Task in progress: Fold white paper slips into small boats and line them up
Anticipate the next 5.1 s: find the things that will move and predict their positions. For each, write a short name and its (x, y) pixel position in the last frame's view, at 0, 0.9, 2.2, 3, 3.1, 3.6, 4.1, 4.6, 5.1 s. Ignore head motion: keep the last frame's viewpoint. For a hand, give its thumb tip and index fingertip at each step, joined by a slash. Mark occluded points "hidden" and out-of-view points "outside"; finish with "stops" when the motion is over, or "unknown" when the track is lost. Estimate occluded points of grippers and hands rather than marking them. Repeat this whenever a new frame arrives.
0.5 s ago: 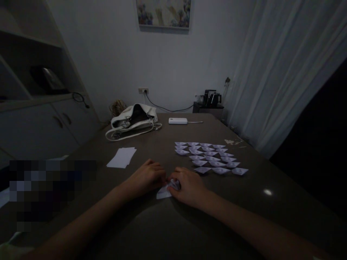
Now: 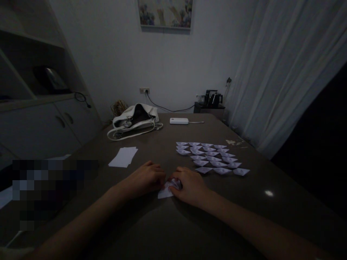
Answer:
left hand: (162, 186)/(162, 186) (157, 190)/(156, 191) (161, 189)/(157, 187) (162, 191)/(155, 189) (162, 191)/(155, 189) (162, 191)/(155, 190) (162, 191)/(167, 190) stops
right hand: (171, 187)/(171, 182) (171, 188)/(171, 182) (171, 188)/(170, 182) (168, 182)/(172, 184) (170, 179)/(174, 182) (172, 177)/(175, 181) (175, 181)/(179, 178) (173, 178)/(176, 179) (174, 182)/(173, 183)

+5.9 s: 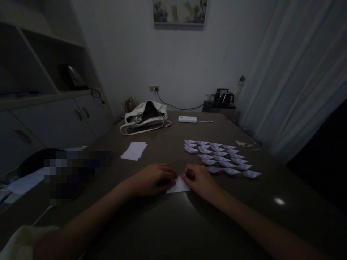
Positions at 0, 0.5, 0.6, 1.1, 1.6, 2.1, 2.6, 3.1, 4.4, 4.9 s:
right hand: (184, 178)/(184, 178) (183, 179)/(183, 177) (183, 179)/(183, 178) (182, 181)/(181, 185) (183, 185)/(182, 188) (183, 185)/(182, 188) (183, 185)/(181, 188) (183, 184)/(181, 188) (184, 183)/(182, 186) (184, 181)/(181, 183)

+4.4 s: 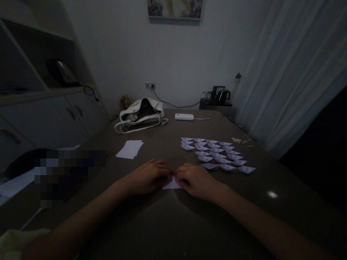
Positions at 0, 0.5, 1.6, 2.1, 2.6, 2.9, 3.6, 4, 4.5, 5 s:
left hand: (167, 181)/(173, 182) (166, 177)/(172, 177) (167, 177)/(175, 175) (166, 179)/(177, 181) (167, 180)/(177, 181) (167, 181)/(177, 181) (167, 181)/(174, 184) (168, 181)/(176, 184) (168, 181)/(173, 184) (167, 181)/(173, 184)
right hand: (180, 179)/(178, 183) (180, 178)/(177, 180) (188, 183)/(185, 183) (185, 172)/(185, 172) (182, 179)/(184, 178) (185, 183)/(186, 182) (179, 174)/(182, 173) (183, 181)/(186, 179) (183, 171)/(182, 173) (178, 171)/(179, 173)

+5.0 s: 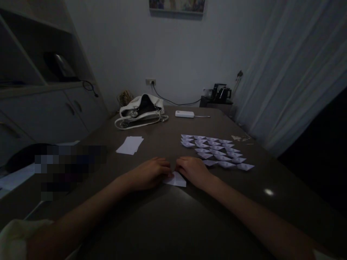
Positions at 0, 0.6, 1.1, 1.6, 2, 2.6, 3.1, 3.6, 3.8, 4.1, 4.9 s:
left hand: (167, 176)/(173, 179) (166, 175)/(176, 179) (168, 179)/(176, 178) (171, 183)/(176, 179) (171, 181)/(175, 178) (171, 177)/(172, 178) (171, 173)/(172, 175) (170, 173)/(172, 172) (170, 172)/(171, 173) (169, 173)/(171, 175) (168, 176)/(173, 181)
right hand: (178, 167)/(179, 169) (179, 169)/(180, 171) (189, 179)/(187, 181) (182, 187)/(180, 181) (181, 185)/(180, 183) (178, 177)/(178, 178) (179, 176)/(180, 178) (180, 173)/(175, 174) (179, 174)/(173, 175) (180, 176)/(174, 179) (184, 179)/(180, 183)

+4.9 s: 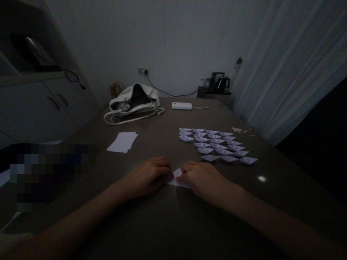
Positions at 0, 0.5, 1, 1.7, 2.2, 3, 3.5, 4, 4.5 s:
white paper slip being folded: (177, 178) (171, 179) (176, 178) (175, 179) (172, 180) (168, 180) (172, 181) (174, 176) (174, 174)
left hand: (166, 176)/(172, 181) (161, 180)/(174, 184) (162, 179)/(172, 184) (161, 179)/(173, 183) (165, 178)/(173, 178) (166, 175)/(175, 172) (168, 179)/(173, 175) (167, 179)/(174, 173) (167, 176)/(168, 174)
right hand: (184, 179)/(180, 183) (177, 175)/(177, 176) (186, 172)/(184, 173) (184, 172)/(184, 174) (178, 177)/(177, 176) (169, 180)/(170, 180) (173, 174)/(175, 174) (180, 177)/(180, 171) (181, 174)/(179, 167)

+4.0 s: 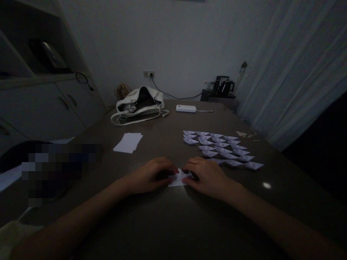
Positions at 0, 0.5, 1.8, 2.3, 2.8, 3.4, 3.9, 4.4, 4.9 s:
white paper slip being folded: (179, 178) (179, 176) (179, 174) (178, 173) stops
left hand: (171, 181)/(179, 175) (171, 177)/(172, 176) (172, 175)/(177, 171) stops
right hand: (185, 179)/(184, 173) (185, 177)/(183, 169) (184, 176)/(182, 172) (182, 173)/(181, 174) (181, 173)/(183, 173) (182, 173)/(184, 172) stops

